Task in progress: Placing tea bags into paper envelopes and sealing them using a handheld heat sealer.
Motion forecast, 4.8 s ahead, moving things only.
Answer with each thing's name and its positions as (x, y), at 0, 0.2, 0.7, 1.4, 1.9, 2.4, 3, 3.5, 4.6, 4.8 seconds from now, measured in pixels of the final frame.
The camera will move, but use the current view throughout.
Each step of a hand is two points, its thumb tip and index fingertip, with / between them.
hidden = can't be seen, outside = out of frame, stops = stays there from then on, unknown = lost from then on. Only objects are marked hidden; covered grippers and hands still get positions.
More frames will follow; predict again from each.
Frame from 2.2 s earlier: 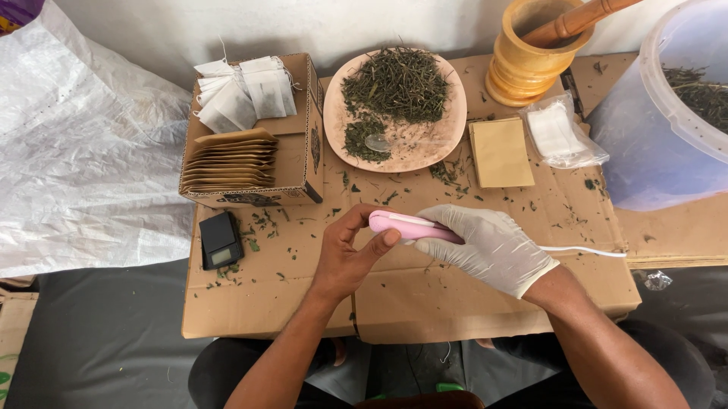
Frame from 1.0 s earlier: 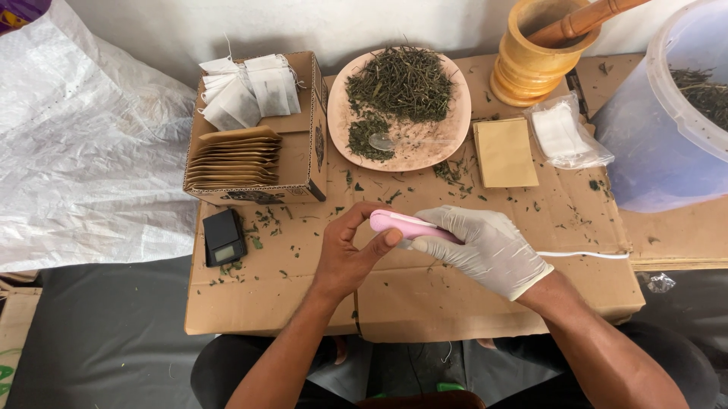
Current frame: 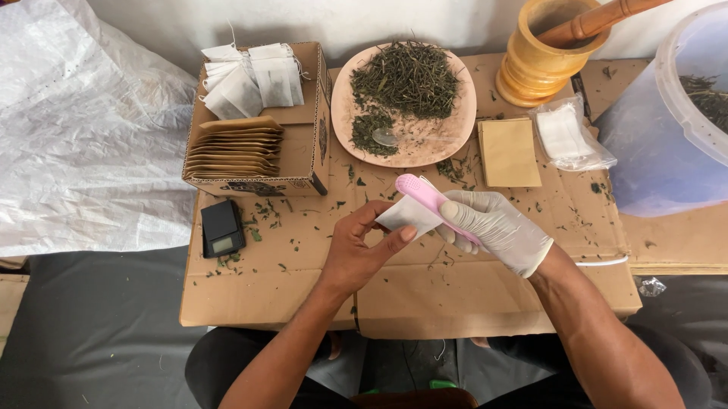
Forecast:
pink handheld heat sealer: (438, 206) (436, 207) (431, 208) (432, 206) (430, 208) (432, 213) (434, 211) (440, 209) (423, 225) (447, 204)
white tea bag: (409, 215) (409, 217) (406, 221) (406, 222) (403, 225) (397, 225) (397, 224) (407, 225) (397, 232) (370, 211)
left hand: (415, 232)/(407, 217) (415, 229)/(409, 219) (412, 225)/(407, 226) (409, 223)/(412, 225) (414, 226)/(416, 220) (416, 229)/(417, 211) (417, 227)/(414, 209) (404, 222)/(408, 208) (393, 221)/(399, 218) (364, 209)/(371, 204)
right hand: (440, 203)/(424, 206) (438, 204)/(423, 206) (434, 208)/(420, 208) (431, 213)/(425, 204) (421, 223)/(428, 196) (420, 226)/(426, 201) (420, 227)/(426, 201) (424, 222)/(429, 198) (415, 232)/(417, 188) (446, 209)/(451, 168)

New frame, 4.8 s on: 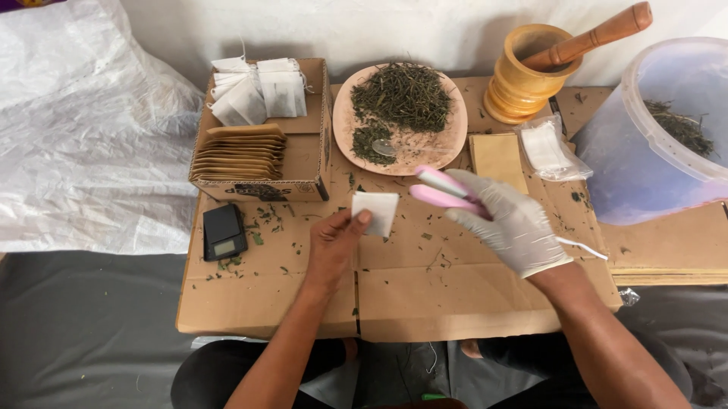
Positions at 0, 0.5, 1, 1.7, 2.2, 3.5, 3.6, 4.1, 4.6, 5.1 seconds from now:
pink handheld heat sealer: (457, 195) (443, 220) (459, 228) stops
white tea bag: (374, 214) (367, 190) (365, 190) (363, 189) (365, 187) (411, 219) (414, 216) (410, 214) (483, 162) hidden
brown paper envelope: (498, 159) (498, 159) (498, 159) (498, 159) (501, 160) (410, 229) (417, 223) (420, 224) (415, 217) (416, 205)
left hand: (369, 211)/(375, 207) (361, 191)/(367, 188) (361, 187)/(368, 181) (361, 187)/(366, 177) (361, 186)/(366, 177) (406, 217)/(409, 213) (406, 214)/(410, 214) (408, 213)/(413, 212) (387, 214)/(413, 223) (399, 199)/(405, 199)
right hand: (447, 210)/(450, 173) (435, 236)/(441, 205) (497, 203)/(499, 169) (510, 192)/(511, 177) (522, 193)/(522, 190) (435, 191)/(431, 173) (457, 172)/(458, 132) (426, 217)/(409, 210) (474, 189)/(466, 155) (425, 210)/(434, 212)

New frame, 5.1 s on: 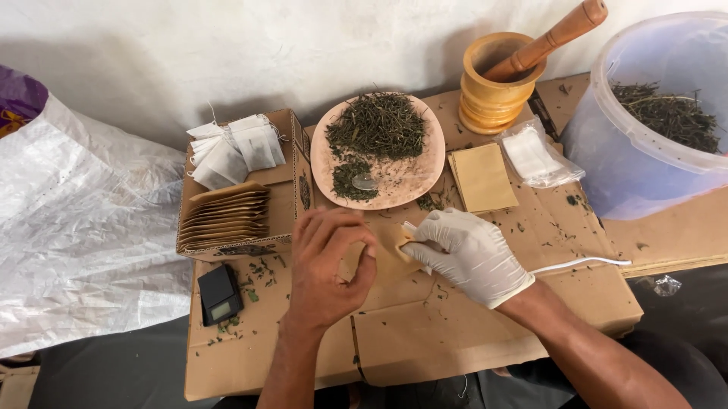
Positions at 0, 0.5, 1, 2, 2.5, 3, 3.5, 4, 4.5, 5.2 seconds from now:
white tea bag: hidden hidden hidden hidden hidden hidden (430, 232) (430, 243) (414, 240) (395, 244)
brown paper envelope: (384, 252) (378, 264) (385, 273) (408, 279) (402, 287) (399, 277) (387, 272) (395, 274) (393, 273) (379, 260)
left hand: (371, 246)/(375, 246) (385, 248)/(384, 255) (395, 259)/(393, 262) (440, 316)/(429, 233) (431, 311)/(415, 241) (426, 303)/(403, 241) (416, 293)/(380, 237) (430, 296)/(390, 244) (431, 297)/(383, 235) (413, 273)/(363, 226)
right hand: (406, 246)/(416, 246) (391, 261)/(413, 263) (413, 265)/(412, 264) (422, 274)/(418, 266) (404, 269)/(407, 259) (408, 267)/(405, 260) (423, 237)/(425, 224) (438, 245)/(438, 238) (418, 248)/(416, 243) (405, 247)/(401, 204)

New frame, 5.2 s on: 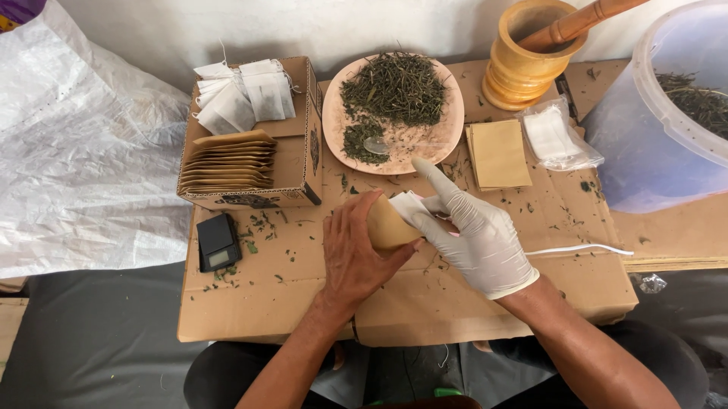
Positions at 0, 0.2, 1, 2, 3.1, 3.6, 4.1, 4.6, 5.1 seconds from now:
brown paper envelope: (388, 226) (388, 228) (392, 236) (387, 235) (378, 209) (399, 233) (394, 271) (398, 266) (400, 245)
left hand: (421, 243)/(377, 190) (413, 239)/(380, 195) (415, 240)/(398, 207) (326, 224)/(368, 205) (368, 218)/(373, 205) (376, 233)/(378, 209) (378, 226)/(388, 227) (376, 226)/(384, 221) (389, 245)/(393, 213)
right hand: (418, 215)/(422, 169) (418, 218)/(413, 203) (393, 260)/(392, 246) (409, 262)/(389, 234) (429, 209)/(443, 163) (417, 229)/(425, 218) (400, 243)/(406, 235) (406, 232)/(407, 227) (422, 213)/(419, 202)

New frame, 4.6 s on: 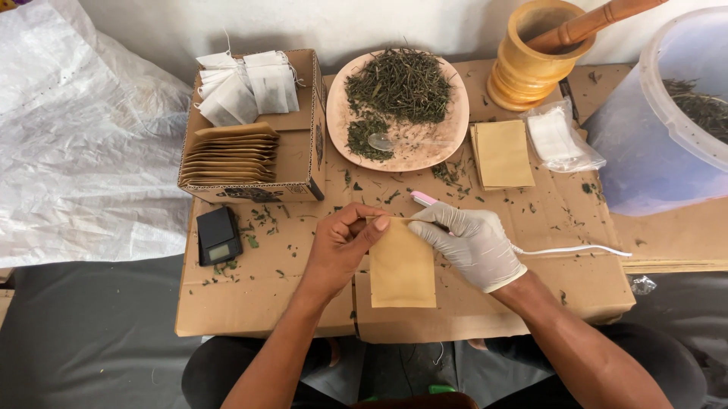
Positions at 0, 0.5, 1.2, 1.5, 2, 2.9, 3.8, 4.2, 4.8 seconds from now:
pink handheld heat sealer: (429, 202) (429, 202) (450, 223) (483, 199) (432, 210) (426, 212) (413, 229) stops
brown paper envelope: (403, 261) (406, 240) (377, 218) (371, 211) (396, 224) (396, 227) (390, 249) stops
left hand: (382, 221)/(389, 216) (396, 240)/(399, 208) (371, 224)/(371, 211) (364, 220)/(367, 210) (388, 231)/(389, 221) (392, 234)/(394, 220) (390, 242)/(388, 211) (388, 239)/(388, 211) (385, 234)/(386, 209)
right hand: (411, 228)/(412, 222) (428, 209)/(426, 198) (440, 246)/(447, 203) (472, 219)/(483, 182) (423, 240)/(424, 185) (420, 229)/(416, 194) (412, 242)/(403, 211) (416, 242)/(405, 208) (410, 238)/(401, 210)

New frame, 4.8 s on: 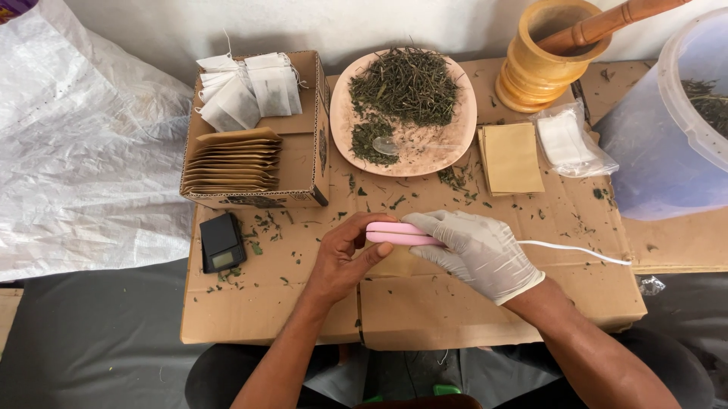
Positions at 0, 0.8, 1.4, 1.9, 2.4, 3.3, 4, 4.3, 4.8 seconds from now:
pink handheld heat sealer: (416, 235) (416, 233) (415, 228) (419, 220) stops
left hand: (391, 245)/(392, 219) (387, 242)/(388, 218) (390, 240)/(389, 212) (392, 238)/(391, 219) (402, 241)/(404, 231) (403, 243)/(403, 246) stops
right hand: (416, 248)/(407, 220) (414, 246)/(406, 218) (419, 240)/(409, 211) (420, 231)/(417, 204) stops

